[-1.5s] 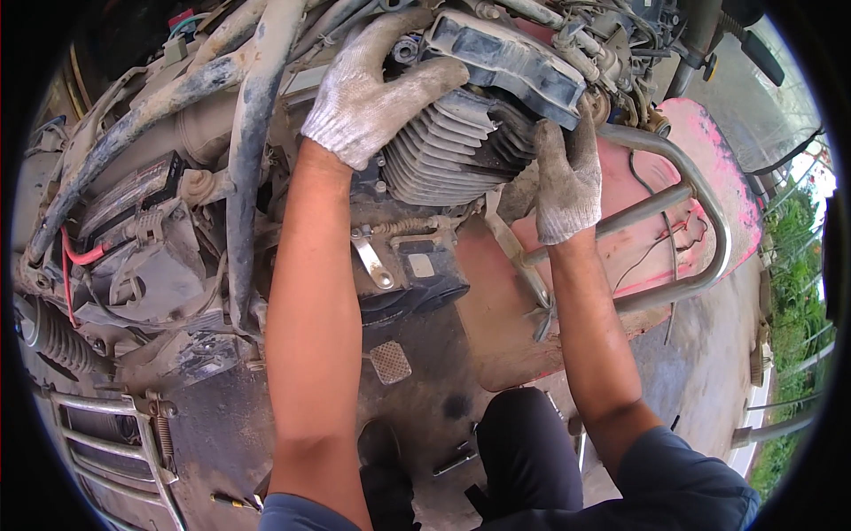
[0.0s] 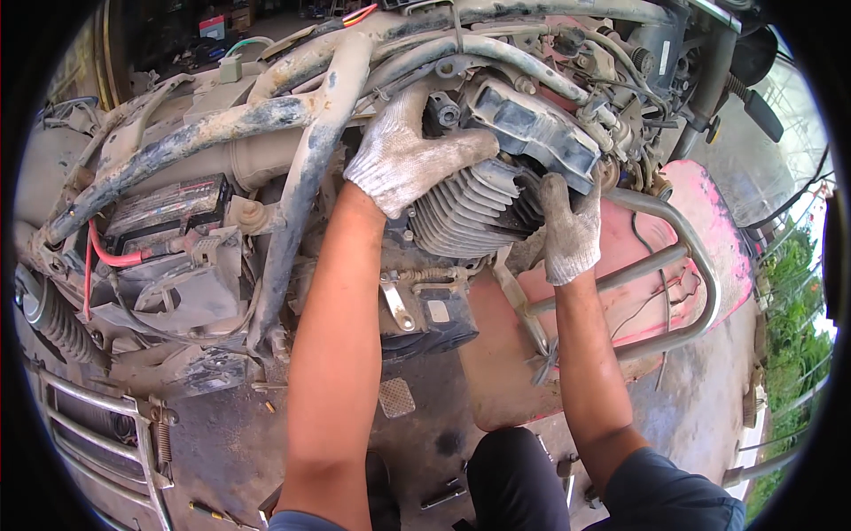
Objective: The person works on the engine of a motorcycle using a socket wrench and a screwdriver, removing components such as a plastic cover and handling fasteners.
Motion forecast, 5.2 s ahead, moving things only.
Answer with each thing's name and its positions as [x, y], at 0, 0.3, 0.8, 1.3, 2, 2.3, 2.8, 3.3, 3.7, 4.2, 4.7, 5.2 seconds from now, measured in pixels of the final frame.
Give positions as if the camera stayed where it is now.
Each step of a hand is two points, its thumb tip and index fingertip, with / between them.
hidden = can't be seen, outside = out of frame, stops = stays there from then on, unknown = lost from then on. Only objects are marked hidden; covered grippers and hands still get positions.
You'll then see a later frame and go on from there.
gray metal cylinder head cover: [532, 130] [532, 122] [559, 120] [536, 133] [500, 114] [486, 110] [518, 84] [503, 111] [513, 127] [530, 131] [525, 132] [533, 134]
left hand: [483, 135]/[457, 84] [418, 91]/[435, 82] [519, 102]/[457, 78] [475, 91]/[438, 74] [438, 71]/[400, 63] [449, 60]/[411, 60] [403, 49]/[385, 63] [432, 78]/[401, 69] [451, 127]/[418, 101] [502, 155]/[459, 116] [503, 162]/[483, 129] [513, 154]/[498, 122]
right hand: [550, 173]/[581, 155] [555, 166]/[584, 154] [583, 163]/[578, 150] [549, 170]/[570, 132] [545, 179]/[561, 136] [576, 175]/[583, 139] [572, 185]/[579, 143] [551, 175]/[560, 137] [546, 180]/[561, 146] [550, 174]/[578, 152] [557, 178]/[560, 146] [580, 168]/[561, 147]

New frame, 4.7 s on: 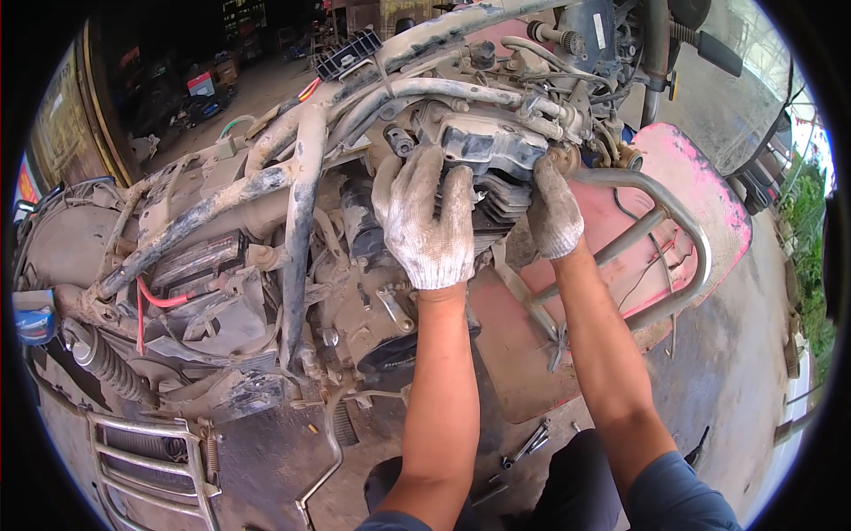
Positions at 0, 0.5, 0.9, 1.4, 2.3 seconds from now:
left hand: [469, 177]/[444, 153] [472, 169]/[453, 145] [471, 171]/[456, 144] [485, 165]/[430, 121] [439, 169]/[407, 109]
right hand: [533, 177]/[533, 146] [554, 162]/[535, 146] [554, 149]/[538, 138] [544, 139]/[533, 134] [515, 168]/[528, 147]

